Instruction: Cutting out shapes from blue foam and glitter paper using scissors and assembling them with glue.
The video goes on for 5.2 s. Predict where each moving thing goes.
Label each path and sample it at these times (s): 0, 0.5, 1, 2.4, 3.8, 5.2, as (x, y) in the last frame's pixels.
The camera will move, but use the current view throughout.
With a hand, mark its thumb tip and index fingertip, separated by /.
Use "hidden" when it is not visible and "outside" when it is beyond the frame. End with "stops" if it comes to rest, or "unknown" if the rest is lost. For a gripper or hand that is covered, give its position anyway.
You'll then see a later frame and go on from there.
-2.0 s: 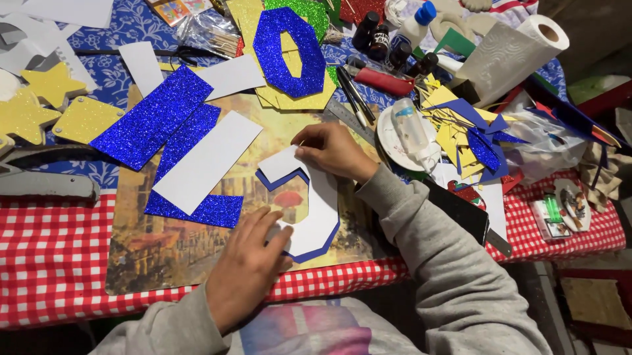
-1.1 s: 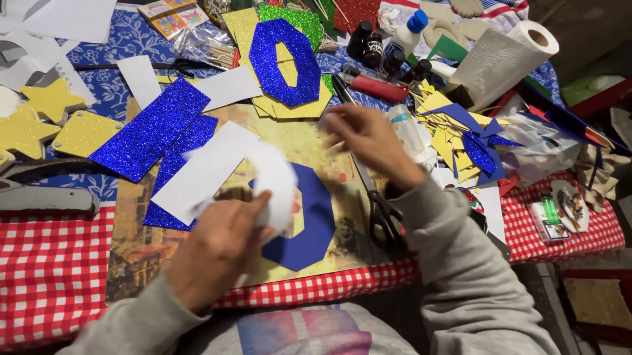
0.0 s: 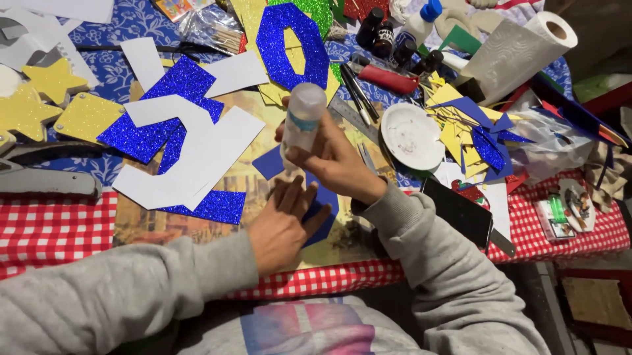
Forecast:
clear glue bottle: (302, 123) (303, 120) (312, 114) (297, 117) (326, 107) (364, 142)
left hand: (301, 242)/(325, 205) (312, 232)/(321, 193) (314, 237)/(325, 194) (314, 238)/(328, 197) stops
right hand: (290, 154)/(290, 107) (285, 154)/(287, 118) (288, 149)/(298, 122) (273, 148)/(285, 126) (297, 126)/(316, 113) (335, 161)/(348, 147)

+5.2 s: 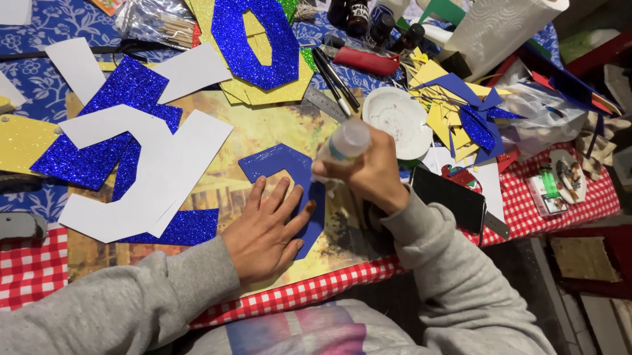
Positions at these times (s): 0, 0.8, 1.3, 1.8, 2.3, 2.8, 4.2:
clear glue bottle: (343, 146) (340, 141) (314, 129) (283, 125) (277, 135) (268, 136) (355, 172)
left hand: (300, 244)/(308, 204) (301, 244)/(308, 213) (300, 244)/(305, 218) (300, 247)/(307, 218) (301, 248)/(307, 216) (302, 247)/(307, 216) (302, 243)/(304, 209)
right hand: (314, 165)/(327, 148) (309, 161)/(324, 143) (287, 152)/(304, 132) (257, 149)/(277, 126) (250, 160)/(270, 137) (241, 161)/(262, 138) (323, 189)/(338, 171)

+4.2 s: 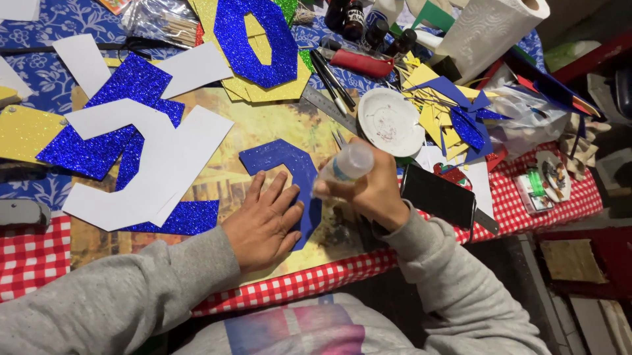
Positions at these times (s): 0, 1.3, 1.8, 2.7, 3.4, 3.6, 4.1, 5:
clear glue bottle: (348, 166) (340, 177) (334, 163) (337, 151) (349, 166) (344, 183) (325, 188) (308, 192)
blue foam C-shaped cutout: (309, 187) (309, 187) (307, 201) (308, 191) (303, 180) (302, 178) (301, 177) (279, 157)
left hand: (296, 237)/(299, 205) (297, 239)/(291, 213) (290, 254)/(287, 246) (277, 246)/(283, 222) (255, 246)/(268, 219) (253, 247)/(268, 219) (251, 249)/(268, 218) (248, 252)/(255, 224)
right hand: (317, 182)/(332, 165) (309, 194)/(325, 176) (304, 180)/(320, 166) (306, 172)/(321, 157) (319, 183)/(332, 166) (315, 199)/(331, 179) (296, 214)/(311, 192) (279, 220)/(293, 199)

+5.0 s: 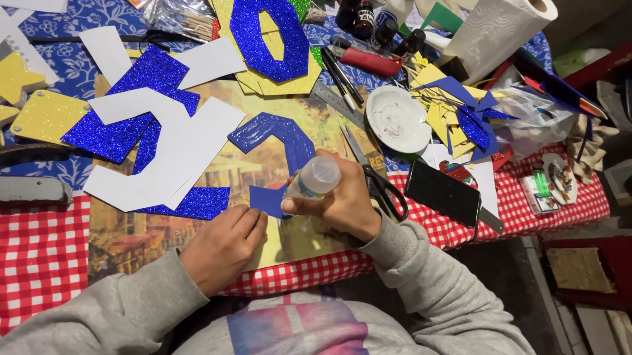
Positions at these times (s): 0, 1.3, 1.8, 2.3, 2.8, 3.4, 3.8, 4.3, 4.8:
clear glue bottle: (313, 181) (279, 177) (278, 165) (295, 168) (287, 168) (296, 166) (310, 164) (328, 154) (309, 173)
left hand: (252, 240)/(260, 213) (259, 240)/(255, 231) (252, 240)/(254, 231) (258, 238)/(254, 227) (262, 242)/(256, 228) stops
right hand: (284, 208)/(298, 188) (248, 200)/(268, 178) (245, 186)/(269, 167) (262, 190)/(284, 171) (255, 192)/(278, 174) (266, 189)/(290, 171) (281, 178)/(301, 165) (295, 174)/(313, 162) (278, 197)/(295, 179)

